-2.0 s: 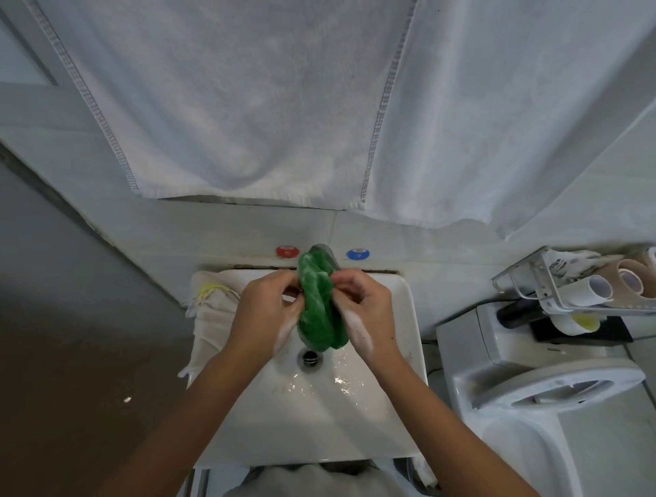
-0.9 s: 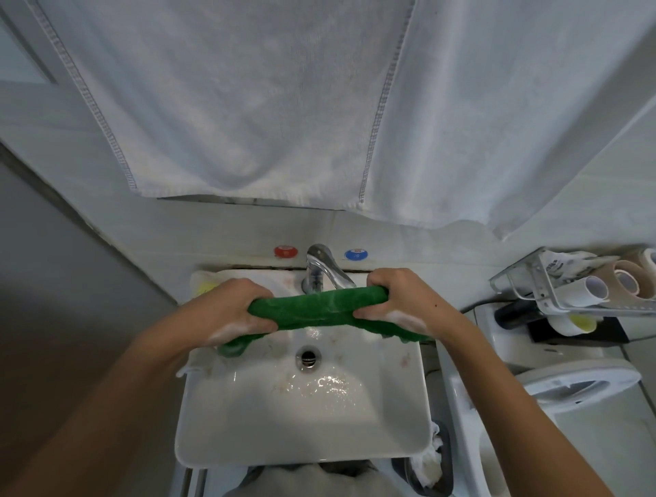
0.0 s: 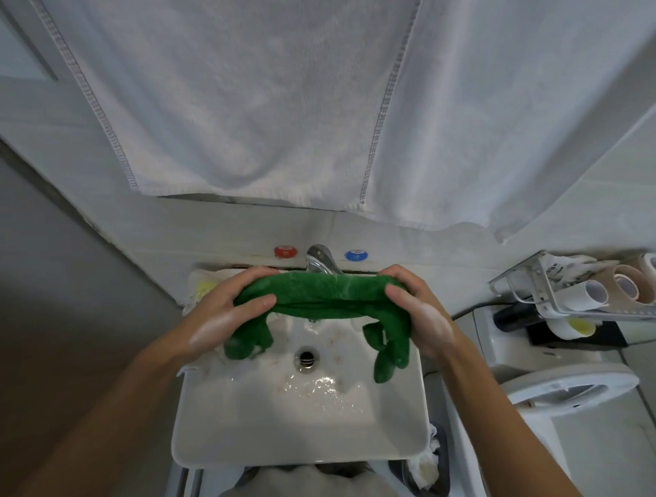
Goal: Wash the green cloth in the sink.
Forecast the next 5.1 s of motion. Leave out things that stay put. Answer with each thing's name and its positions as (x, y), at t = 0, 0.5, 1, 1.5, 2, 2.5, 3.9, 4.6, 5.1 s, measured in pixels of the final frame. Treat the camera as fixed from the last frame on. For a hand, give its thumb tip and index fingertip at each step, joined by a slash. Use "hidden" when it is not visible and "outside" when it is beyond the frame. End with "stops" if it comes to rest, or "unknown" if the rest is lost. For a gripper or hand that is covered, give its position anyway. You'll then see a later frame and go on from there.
green cloth: (323, 296) (302, 312) (326, 301) (318, 311) (319, 307) (339, 291) (310, 316) (315, 317) (324, 321)
left hand: (276, 298)/(290, 281) (290, 264)/(290, 288) (312, 267)/(310, 296) (304, 273)/(304, 297) (307, 258)/(307, 287) (332, 263)/(328, 293) (298, 249)/(307, 266) (303, 255)/(301, 289) (313, 261)/(311, 297)
right hand: (376, 288)/(371, 289) (299, 269)/(303, 299) (326, 258)/(333, 278) (313, 265)/(323, 285) (325, 264)/(325, 290) (344, 248)/(346, 272) (321, 268)/(322, 289) (323, 269)/(314, 294) (328, 266)/(326, 298)

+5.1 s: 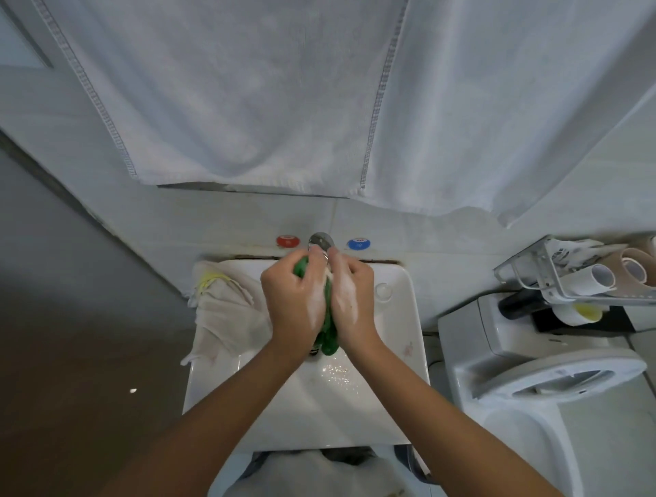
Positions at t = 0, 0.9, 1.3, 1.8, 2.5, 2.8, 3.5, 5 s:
green cloth: (327, 307) (336, 295) (345, 282) (328, 295) (344, 281) (350, 286) (327, 285) (320, 264)
left hand: (315, 248)/(313, 283) (323, 249)/(321, 280) (334, 253)/(332, 290) (313, 238)/(316, 270) (337, 288)/(343, 242) (371, 302)/(358, 222) (333, 291)/(319, 273) (320, 271)/(307, 242)
right hand: (330, 253)/(328, 284) (337, 238)/(339, 269) (344, 227)/(345, 257) (332, 240)/(328, 272) (350, 225)/(347, 239) (337, 220)/(337, 223) (353, 241)/(353, 277) (332, 235)/(340, 250)

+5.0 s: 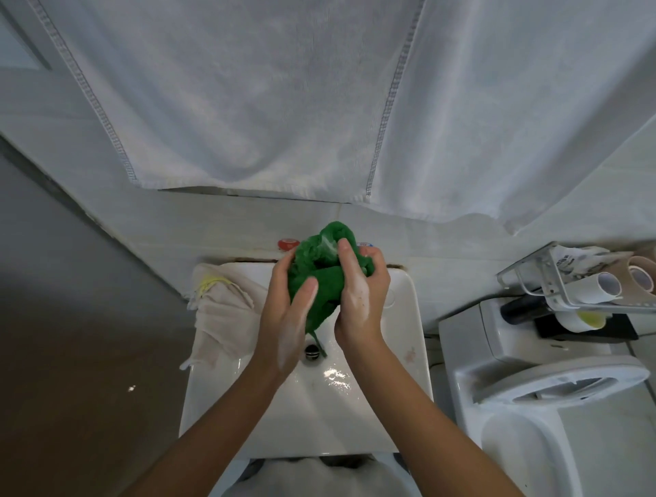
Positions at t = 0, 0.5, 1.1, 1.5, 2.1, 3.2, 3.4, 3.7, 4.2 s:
green cloth: (324, 272) (331, 279) (336, 297) (318, 297) (317, 295) (317, 271) (327, 307) (329, 307) (325, 289)
left hand: (324, 280)/(311, 249) (324, 240)/(327, 258) (324, 260)/(322, 277) (308, 246)/(306, 264) (312, 271)/(294, 267) (323, 255)/(309, 259) (318, 253)/(318, 267) (318, 249)/(318, 262) (313, 245)/(308, 255)
right hand: (336, 242)/(344, 257) (337, 233)/(336, 260) (329, 252)/(332, 268) (322, 262)/(328, 281) (312, 277)/(326, 265) (319, 243)/(315, 259) (326, 246)/(320, 267) (329, 246)/(324, 264) (327, 245)/(316, 265)

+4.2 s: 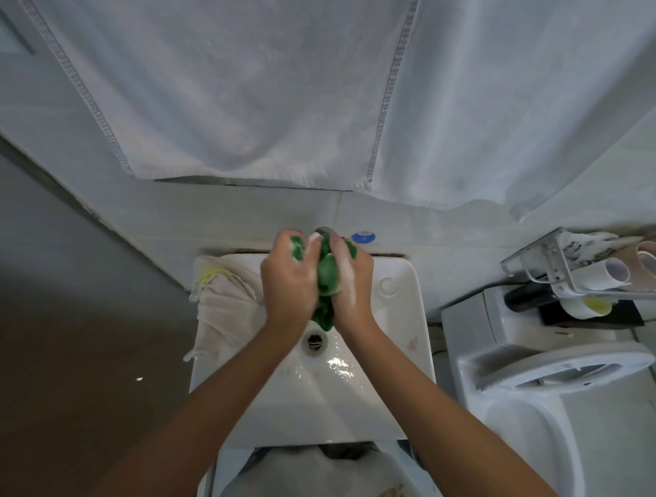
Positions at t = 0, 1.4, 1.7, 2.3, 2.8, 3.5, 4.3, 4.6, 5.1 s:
green cloth: (326, 279) (314, 270) (301, 274) (314, 256) (309, 282) (299, 299) (320, 315) (293, 324) (311, 315)
left hand: (313, 235)/(308, 244) (303, 262)/(298, 241) (272, 251)/(266, 225) (326, 263)/(307, 239) (292, 241)/(296, 271) (285, 239)/(288, 267) (315, 281)/(311, 308) (284, 271)/(283, 302) (328, 322)/(308, 302)
right hand: (327, 234)/(316, 255) (316, 313)/(314, 290) (331, 306)/(331, 286) (330, 220)/(324, 244) (311, 251)/(311, 275) (299, 263)/(302, 295) (311, 259)/(308, 284) (300, 288)/(295, 321) (346, 253)/(332, 286)

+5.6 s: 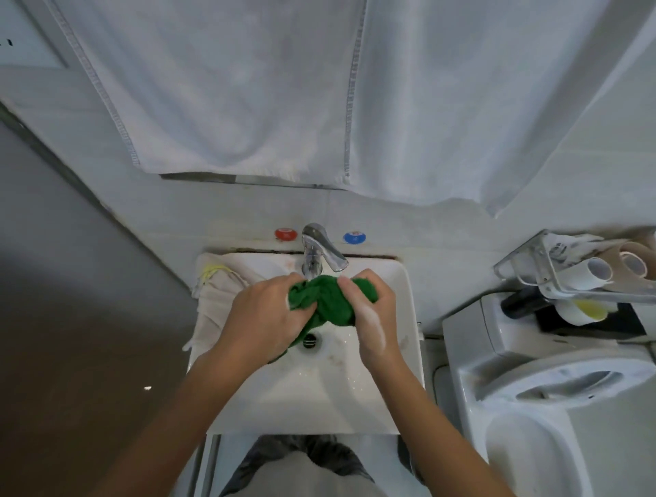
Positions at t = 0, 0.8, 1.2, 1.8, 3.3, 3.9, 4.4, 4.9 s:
green cloth: (327, 301) (306, 317) (297, 314) (289, 329) (312, 320) (314, 316) (308, 318) (299, 320)
left hand: (317, 296)/(301, 307) (305, 302)/(302, 322) (294, 309)/(286, 314) (299, 322)/(290, 327) (307, 299)/(311, 312) (295, 312)/(303, 321) (302, 308)/(308, 309) (285, 295)/(288, 296)
right hand: (336, 279)/(350, 299) (316, 269)/(307, 295) (320, 291)/(325, 287) (316, 261)/(329, 251) (317, 304)/(312, 317) (330, 297)/(324, 298) (304, 300)/(306, 294) (307, 324)/(305, 317)

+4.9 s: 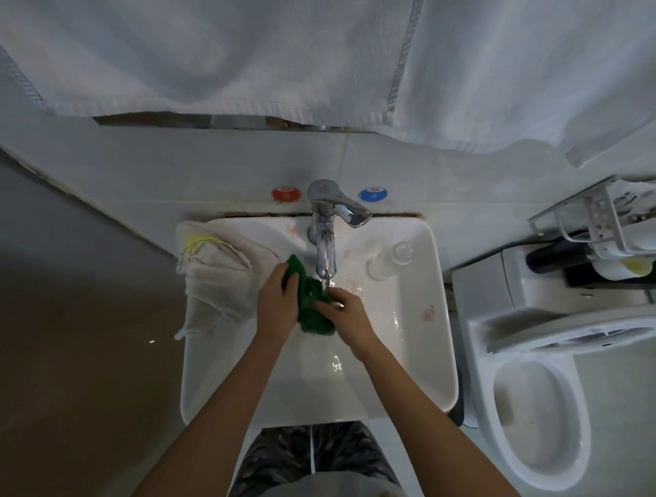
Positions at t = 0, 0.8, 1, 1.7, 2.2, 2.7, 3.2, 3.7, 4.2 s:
green cloth: (311, 300) (326, 300) (323, 299) (326, 298) (318, 287) (330, 307) (338, 294) (327, 298) (328, 299)
left hand: (292, 273)/(295, 272) (290, 304)/(283, 300) (314, 289)/(319, 293) (322, 296)/(314, 269) (321, 278)/(325, 293) (331, 288)/(328, 292) (333, 294)/(323, 264) (327, 281)/(315, 265) (318, 277)/(325, 291)
right hand: (320, 304)/(317, 295) (356, 274)/(348, 285) (332, 280)/(325, 292) (338, 272)/(318, 277) (318, 283)/(313, 291) (329, 277)/(326, 280) (342, 282)/(337, 281) (334, 270)/(327, 265) (329, 282)/(327, 295)

